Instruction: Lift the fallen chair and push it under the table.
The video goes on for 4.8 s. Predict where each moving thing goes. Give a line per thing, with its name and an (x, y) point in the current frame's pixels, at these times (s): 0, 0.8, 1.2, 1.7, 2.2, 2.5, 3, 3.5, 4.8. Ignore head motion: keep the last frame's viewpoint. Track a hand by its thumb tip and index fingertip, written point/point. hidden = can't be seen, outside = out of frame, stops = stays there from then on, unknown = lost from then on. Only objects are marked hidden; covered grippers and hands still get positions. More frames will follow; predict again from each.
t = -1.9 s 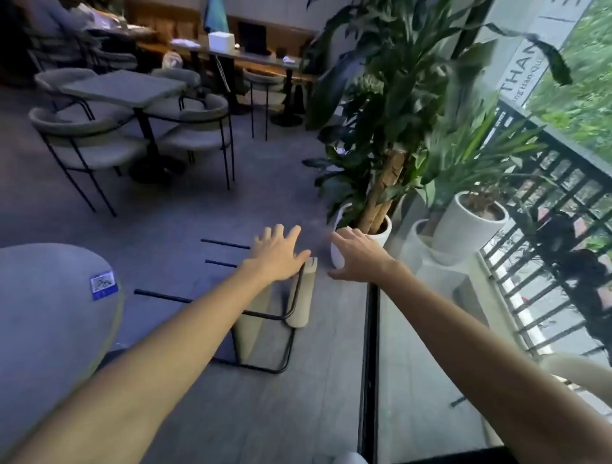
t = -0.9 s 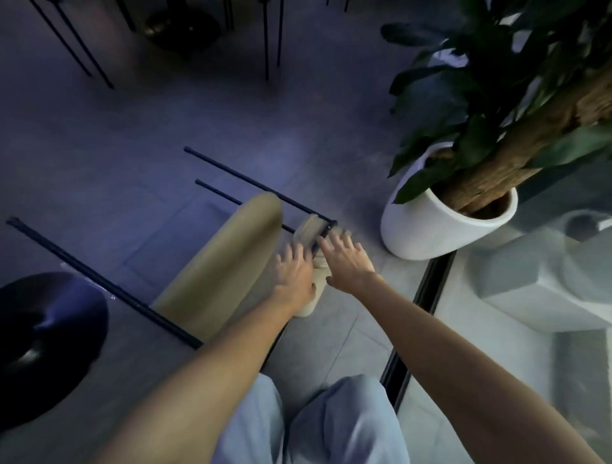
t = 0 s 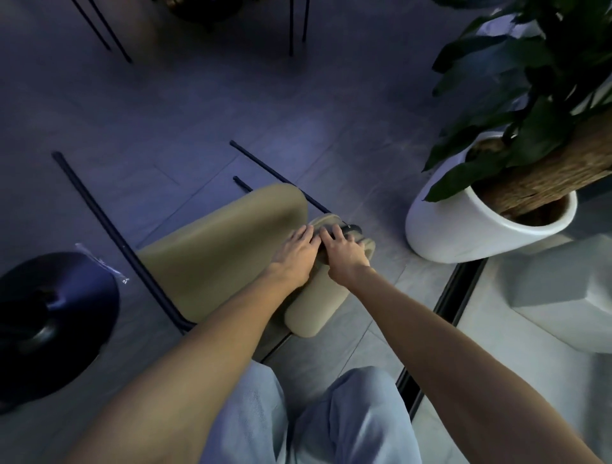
beige padded chair with black metal frame: (247, 256) (231, 282) (218, 266) (202, 224) (194, 200) (190, 197) (194, 186) (167, 172) (126, 168)
left hand: (303, 264)/(319, 224) (221, 234)/(256, 190) (147, 137)/(176, 101) (95, 59)/outside (81, 17)/outside (79, 16)/outside (81, 8)/outside outside (201, 16)/(182, 50)
right hand: (337, 269)/(325, 232) (273, 250)/(268, 217) (197, 139)/(203, 133) (99, 2)/(98, 6) (96, 3)/outside (89, 6)/outside outside outside (199, 2)/(175, 17)

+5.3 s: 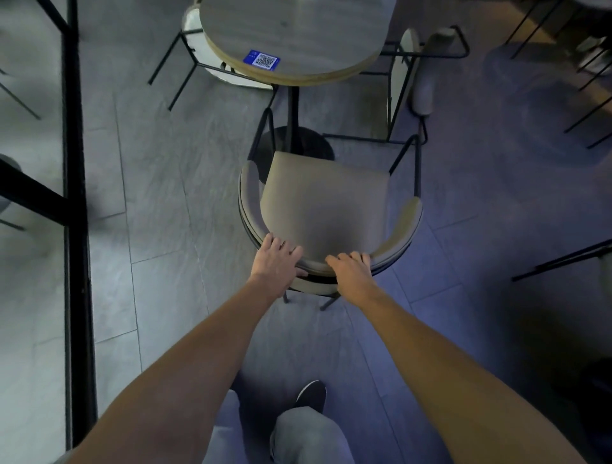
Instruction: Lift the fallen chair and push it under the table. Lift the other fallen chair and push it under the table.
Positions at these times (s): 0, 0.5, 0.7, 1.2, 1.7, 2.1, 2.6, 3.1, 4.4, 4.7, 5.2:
beige padded chair with black metal frame: (325, 212) (317, 214) (314, 208) (310, 193) (306, 182) (307, 175) (307, 173) (308, 170) (278, 175) stops
left hand: (305, 268)/(291, 251) (333, 271)/(314, 260) (335, 263)/(318, 250) (330, 233)/(322, 221) (316, 208)/(309, 200) (321, 198)/(314, 190) (322, 194)/(316, 184) (323, 192)/(319, 181) (441, 80)/(424, 67) (538, 19)/(517, 6) outside
right hand: (347, 285)/(331, 263) (372, 264)/(354, 258) (375, 252)/(356, 247) (375, 222)/(354, 219) (361, 200)/(343, 199) (361, 187)/(344, 188) (360, 182)/(344, 182) (360, 183)/(346, 177) (445, 83)/(441, 64) (543, 34)/(535, 16) outside

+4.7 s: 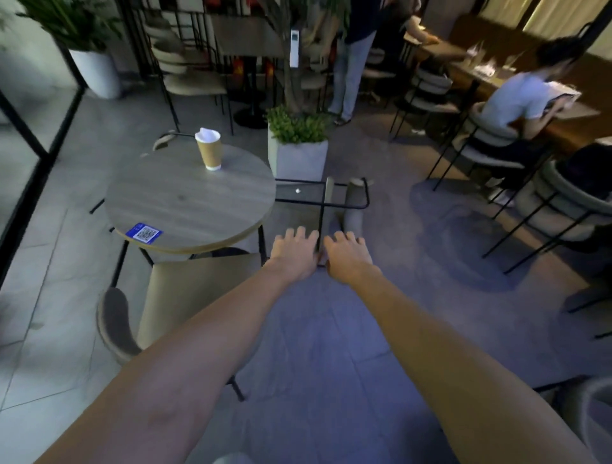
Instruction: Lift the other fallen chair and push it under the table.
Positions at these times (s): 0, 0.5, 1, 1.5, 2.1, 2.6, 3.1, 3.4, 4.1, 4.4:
beige padded chair with black metal frame: (333, 210) (333, 210) (333, 210) (333, 210) (329, 212) (317, 225) (319, 224) (327, 226) (375, 211) (371, 209)
left hand: (321, 252)/(312, 235) (388, 184)/(379, 176) (419, 157)/(405, 146) (412, 146)/(395, 140) (381, 176)/(370, 169) (364, 186)/(356, 181) (364, 187)/(357, 180) (371, 185)/(364, 181) (401, 157)/(394, 156) (390, 153)/(383, 152)
right hand: (331, 259)/(329, 242) (402, 192)/(400, 182) (431, 152)/(429, 145) (422, 135)/(414, 130) (383, 172)/(374, 166) (368, 186)/(359, 181) (369, 183)/(361, 181) (377, 181)/(369, 180) (406, 151)/(394, 153) (397, 145)/(388, 147)

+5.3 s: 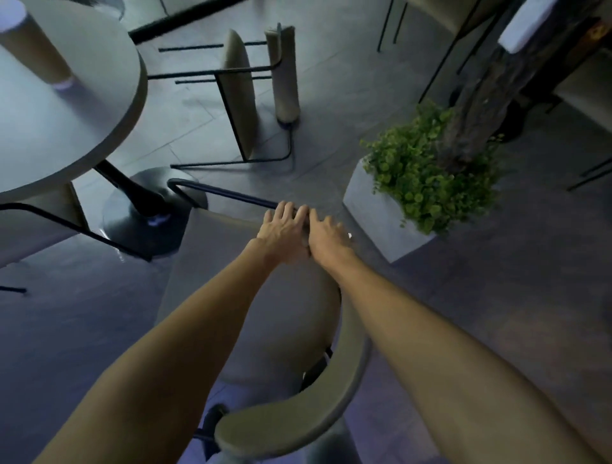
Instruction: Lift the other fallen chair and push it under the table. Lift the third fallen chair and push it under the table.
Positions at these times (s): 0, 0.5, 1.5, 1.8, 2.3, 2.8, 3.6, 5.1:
beige padded chair with black metal frame: (273, 311) (264, 295) (243, 270) (253, 266) (248, 268) (243, 267) (221, 250) (195, 222)
left hand: (312, 253)/(305, 209) (326, 222)/(304, 179) (338, 316)/(314, 294) (355, 336)/(327, 324) (335, 348)/(329, 327) (323, 358)/(318, 331) (221, 368)/(227, 338) (200, 311)/(183, 298)
right hand: (318, 234)/(316, 214) (325, 216)/(323, 181) (359, 292)/(321, 267) (374, 304)/(346, 286) (356, 294)/(347, 289) (350, 318)/(344, 298) (263, 344)/(269, 322) (233, 289)/(225, 275)

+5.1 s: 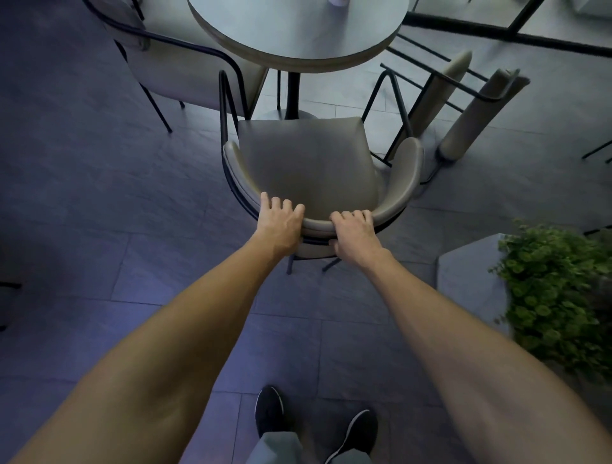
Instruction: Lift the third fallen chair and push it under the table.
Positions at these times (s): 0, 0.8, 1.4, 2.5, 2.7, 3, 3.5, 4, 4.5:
beige padded chair with black metal frame: (314, 174) (280, 185) stops
beige padded chair with black metal frame: (442, 103) (442, 103) (442, 103) (442, 103) (442, 103) (436, 98) (432, 98) (436, 96) (457, 63)
left hand: (298, 233)/(293, 213) (453, 150)/(442, 137) (564, 63)/(542, 53) (566, 37)/(549, 31) (546, 64)/(536, 51) (514, 78)/(515, 62) (510, 76)/(512, 60) (512, 72)/(516, 57) (527, 4)/outside
right hand: (332, 239)/(334, 223) (474, 158)/(471, 129) (555, 72)/(549, 56) (569, 48)/(562, 38) (550, 67)/(541, 57) (522, 84)/(515, 70) (516, 87)/(508, 69) (522, 72)/(515, 61) (546, 2)/(532, 3)

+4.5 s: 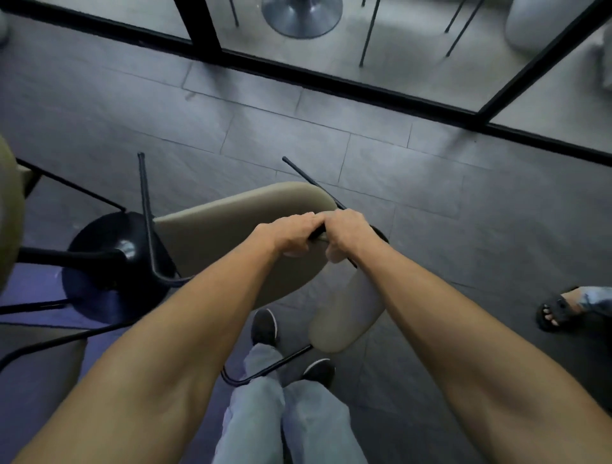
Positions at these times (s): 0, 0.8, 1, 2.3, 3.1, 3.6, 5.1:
beige padded chair with black metal frame: (263, 254) (239, 186) (231, 174) (213, 133) (197, 125) (201, 124) (199, 174)
left hand: (302, 245)/(331, 214) (213, 93)/(214, 54) (208, 72)/(196, 32) outside (234, 9)/(207, 24) (281, 55)/(262, 71) (278, 102)/(266, 131)
right hand: (334, 248)/(328, 232) (234, 64)/(226, 53) (219, 41)/(208, 24) outside (249, 4)/(214, 8) (279, 33)/(263, 46) (257, 86)/(259, 103)

